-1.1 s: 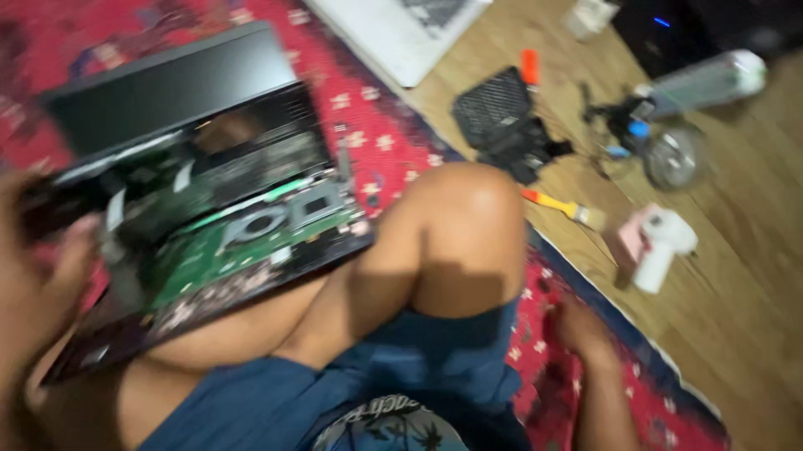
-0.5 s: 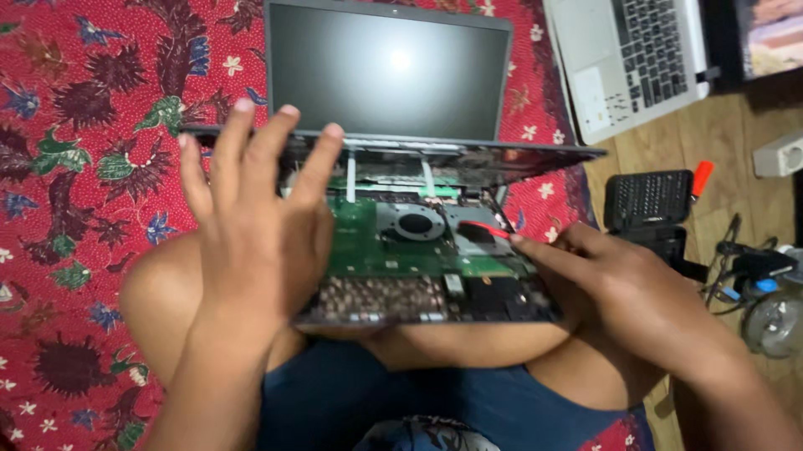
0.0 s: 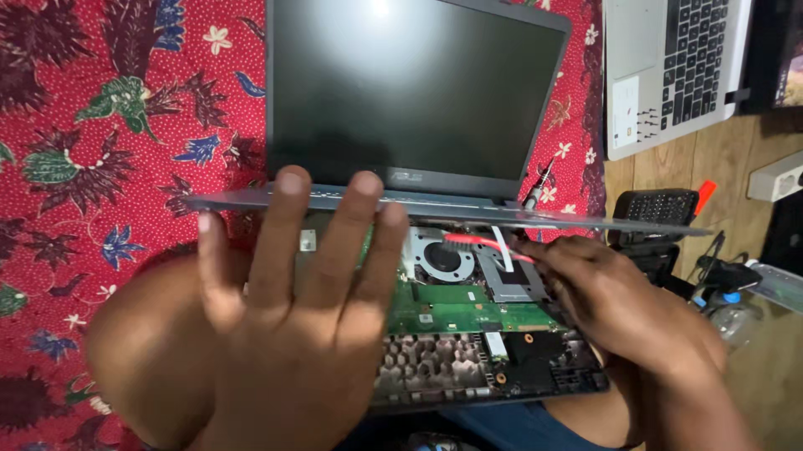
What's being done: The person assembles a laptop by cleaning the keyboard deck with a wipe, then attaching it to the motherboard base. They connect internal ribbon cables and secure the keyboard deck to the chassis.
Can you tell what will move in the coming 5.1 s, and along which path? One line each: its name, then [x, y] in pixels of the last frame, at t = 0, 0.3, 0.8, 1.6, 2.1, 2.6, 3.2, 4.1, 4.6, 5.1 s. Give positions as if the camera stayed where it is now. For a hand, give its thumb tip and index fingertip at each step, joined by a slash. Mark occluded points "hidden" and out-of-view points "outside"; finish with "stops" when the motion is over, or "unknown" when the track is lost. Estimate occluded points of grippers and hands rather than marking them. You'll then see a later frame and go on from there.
blue-grey laptop keyboard deck: [445, 210] [435, 202] [430, 202] [427, 205] [430, 203] [432, 203] [424, 202] [423, 209] [410, 211] [419, 211]
red plastic pry tool: [483, 244] [460, 258] [462, 269] [464, 247] [467, 246] [466, 277] [473, 264] hidden hidden hidden
left hand: [377, 277]/[391, 206] [386, 278]/[399, 206] [391, 281]/[397, 206] [390, 280]/[400, 206] [393, 279]/[401, 206] [396, 276]/[401, 206] [406, 282]/[403, 226] [375, 296]/[396, 245] [351, 293]/[361, 253] [363, 283]/[382, 251]
right hand: [544, 279]/[521, 247] [537, 288]/[492, 254] [552, 296]/[511, 265] [540, 284]/[503, 251] [546, 283]/[515, 254] [544, 303]/[516, 273] [566, 301]/[534, 270] [572, 302]/[544, 268] [576, 270]/[556, 251] [574, 285]/[577, 244]

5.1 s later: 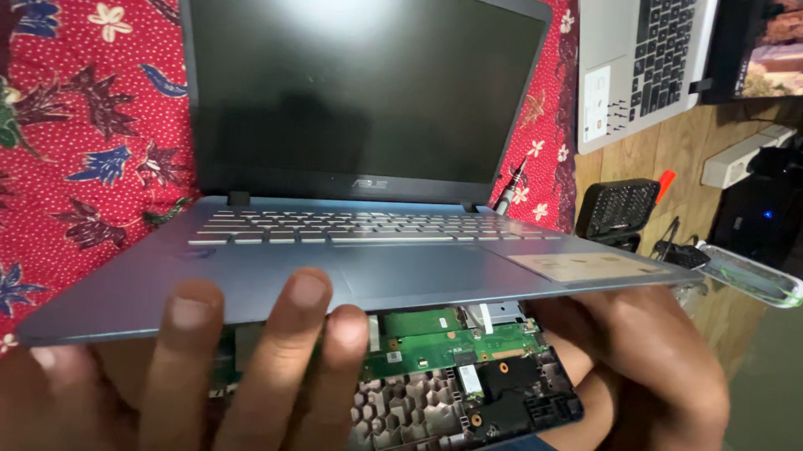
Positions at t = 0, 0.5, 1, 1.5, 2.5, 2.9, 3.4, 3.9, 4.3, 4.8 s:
blue-grey laptop keyboard deck: [376, 261] [373, 272] [362, 280] [358, 282] [439, 289] [453, 305] [435, 279] [374, 279] [379, 245] [378, 237]
left hand: [315, 344]/[331, 324] [300, 347]/[331, 337] [279, 366]/[310, 356] [291, 396]/[315, 349] [324, 332]/[346, 266] [356, 346]/[389, 294] [357, 349]/[356, 318] [346, 357]/[341, 335] [351, 424]/[338, 403] [352, 341]/[357, 289]
right hand: [548, 333]/[551, 287] [551, 328]/[541, 296] [522, 331]/[519, 313] [559, 325]/[553, 290] [626, 370]/[635, 366] [599, 374]/[602, 333] [460, 313]/[447, 263] [572, 297]/[588, 303] [570, 266]/[562, 278] [567, 264]/[554, 269]

